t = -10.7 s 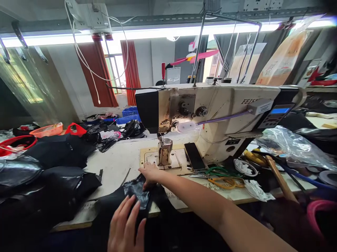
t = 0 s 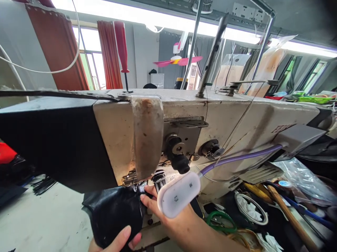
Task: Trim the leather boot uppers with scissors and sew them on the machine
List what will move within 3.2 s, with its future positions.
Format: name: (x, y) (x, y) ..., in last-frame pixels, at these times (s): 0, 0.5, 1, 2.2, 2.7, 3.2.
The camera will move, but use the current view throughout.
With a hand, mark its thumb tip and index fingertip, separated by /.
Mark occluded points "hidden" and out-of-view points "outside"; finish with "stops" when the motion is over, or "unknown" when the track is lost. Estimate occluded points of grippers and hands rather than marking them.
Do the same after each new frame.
black leather boot upper: hidden hidden (116, 196) (89, 219) (103, 218) (105, 234)

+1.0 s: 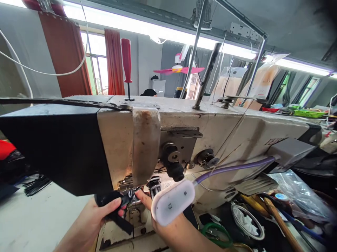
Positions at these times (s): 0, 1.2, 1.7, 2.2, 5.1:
black leather boot upper: (112, 200) (83, 223) (97, 223) (98, 240) (93, 220)
left hand: (125, 197)/(125, 202) (131, 197)/(127, 208) (121, 213)/(123, 224) (125, 203)/(119, 198) unknown

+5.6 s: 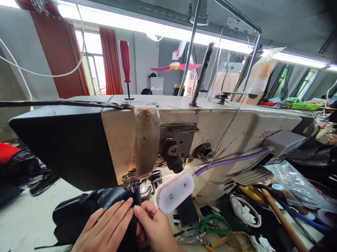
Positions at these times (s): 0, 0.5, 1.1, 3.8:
black leather boot upper: (97, 209) (98, 203) (97, 206) (142, 226)
left hand: (124, 234)/(133, 211) (123, 232)/(133, 204) (134, 233)/(133, 200) outside/(131, 218)
right hand: (136, 205)/(137, 217) (137, 200)/(137, 209) (147, 201)/(138, 194) unknown

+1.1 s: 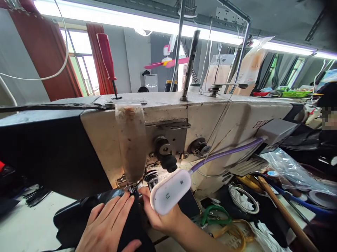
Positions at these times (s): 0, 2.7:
black leather boot upper: (95, 211) (143, 227)
left hand: (135, 234)/(132, 201) outside/(131, 220)

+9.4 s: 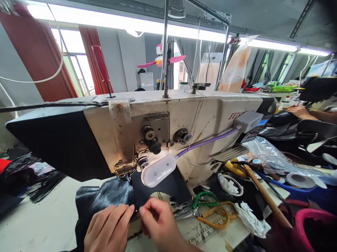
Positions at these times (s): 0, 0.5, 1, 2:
black leather boot upper: (126, 194) (122, 193) (119, 186) (111, 187)
right hand: (140, 210)/(142, 221) (146, 189)/(137, 185) (149, 190)/(136, 182) (145, 180)/(138, 177)

